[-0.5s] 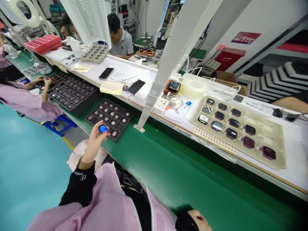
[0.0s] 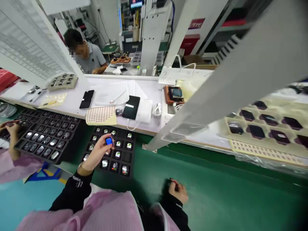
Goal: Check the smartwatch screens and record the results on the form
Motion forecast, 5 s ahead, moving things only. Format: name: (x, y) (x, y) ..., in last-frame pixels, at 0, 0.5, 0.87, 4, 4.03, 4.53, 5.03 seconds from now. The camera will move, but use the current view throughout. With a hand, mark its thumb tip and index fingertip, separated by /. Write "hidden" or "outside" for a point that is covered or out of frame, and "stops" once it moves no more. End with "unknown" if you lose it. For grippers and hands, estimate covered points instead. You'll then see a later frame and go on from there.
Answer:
purple smartwatch body: (109, 141) (92, 165) outside hidden hidden (90, 168) (81, 174)
left hand: (113, 143)/(111, 134) (94, 169)/(93, 156) outside/(44, 215) unknown
right hand: (171, 181)/(169, 179) (169, 193)/(168, 193) (167, 189)/(169, 192) unknown

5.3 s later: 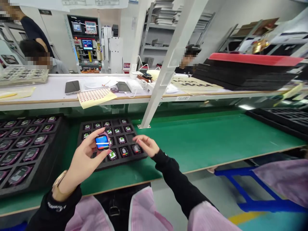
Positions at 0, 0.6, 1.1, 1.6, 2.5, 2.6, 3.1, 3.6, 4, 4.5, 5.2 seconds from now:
purple smartwatch body: (102, 142) (111, 123) (106, 116) stops
left hand: (110, 150)/(104, 131) (113, 128)/(113, 116) (104, 121)/(107, 107) (108, 120)/(109, 106) (110, 122)/(111, 106) (110, 122)/(110, 105) (106, 121)/(109, 106) (109, 121)/(110, 106) stops
right hand: (137, 143)/(138, 146) (123, 116)/(122, 111) (103, 120)/(101, 114) (106, 118)/(103, 114) (108, 115)/(103, 114) (107, 114)/(103, 114) (105, 121)/(102, 112) (107, 116)/(103, 114) (111, 109)/(103, 113) (109, 113)/(103, 114) (110, 110)/(102, 114)

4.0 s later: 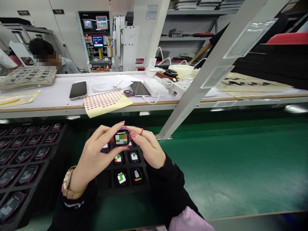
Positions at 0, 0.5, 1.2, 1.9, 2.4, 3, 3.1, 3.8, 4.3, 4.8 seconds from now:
purple smartwatch body: (122, 138) (122, 138) (122, 137) (121, 137) (121, 137) (121, 137) (121, 137) (120, 134) (111, 126) (112, 127)
left hand: (125, 145)/(124, 122) (125, 144)/(125, 122) (125, 144)/(125, 121) (123, 143)/(124, 122) (123, 144)/(124, 122) (123, 143)/(125, 123) (123, 143)/(125, 122) (122, 140)/(122, 122) (115, 134)/(109, 114) (117, 136)/(111, 115)
right hand: (128, 130)/(114, 131) (124, 135)/(114, 132) (126, 131)/(113, 132) (122, 142)/(115, 131) (123, 142)/(115, 132) (121, 142)/(114, 131) (121, 142)/(114, 131) (126, 130)/(113, 130) (131, 124)/(124, 120) (128, 127)/(121, 124)

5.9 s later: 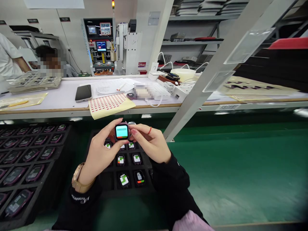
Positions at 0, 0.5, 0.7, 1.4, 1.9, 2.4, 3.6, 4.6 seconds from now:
purple smartwatch body: (122, 132) (123, 132) (123, 132) (125, 137) (115, 128) (124, 133) (124, 134) (125, 135)
clear protective screen film: hidden hidden hidden hidden (132, 133) (125, 133) (124, 134) (125, 135)
left hand: (127, 140)/(122, 119) (127, 140)/(123, 120) (127, 140)/(124, 120) (130, 146)/(127, 125) (122, 135)/(115, 120) (129, 141)/(125, 122) (129, 141)/(124, 125) (129, 142)/(126, 126)
right hand: (131, 132)/(124, 128) (130, 131)/(124, 128) (131, 130)/(124, 129) (131, 136)/(128, 138) (137, 126)/(132, 124) (127, 132)/(129, 130) (126, 132)/(131, 132) (126, 134)/(130, 134)

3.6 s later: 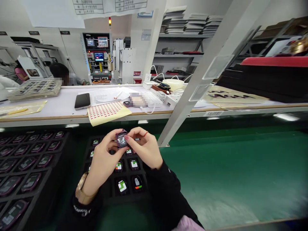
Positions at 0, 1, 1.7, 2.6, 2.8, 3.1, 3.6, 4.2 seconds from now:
purple smartwatch body: (122, 139) (123, 141) (123, 141) (89, 130) (85, 128) (84, 125) (84, 126) (90, 143)
clear protective screen film: (122, 139) (123, 141) (123, 141) hidden hidden hidden hidden (91, 140)
left hand: (127, 146)/(122, 131) (127, 147)/(124, 132) (128, 148)/(123, 133) (90, 123)/(91, 125) (93, 123)/(93, 124) (92, 121)/(93, 120) (91, 121)/(91, 120) (99, 146)/(92, 132)
right hand: (124, 137)/(128, 138) (124, 140)/(127, 139) (124, 138)/(128, 135) (95, 122)/(92, 120) (95, 122)/(93, 121) (93, 119)/(94, 119) (92, 116)/(93, 118) (93, 146)/(98, 145)

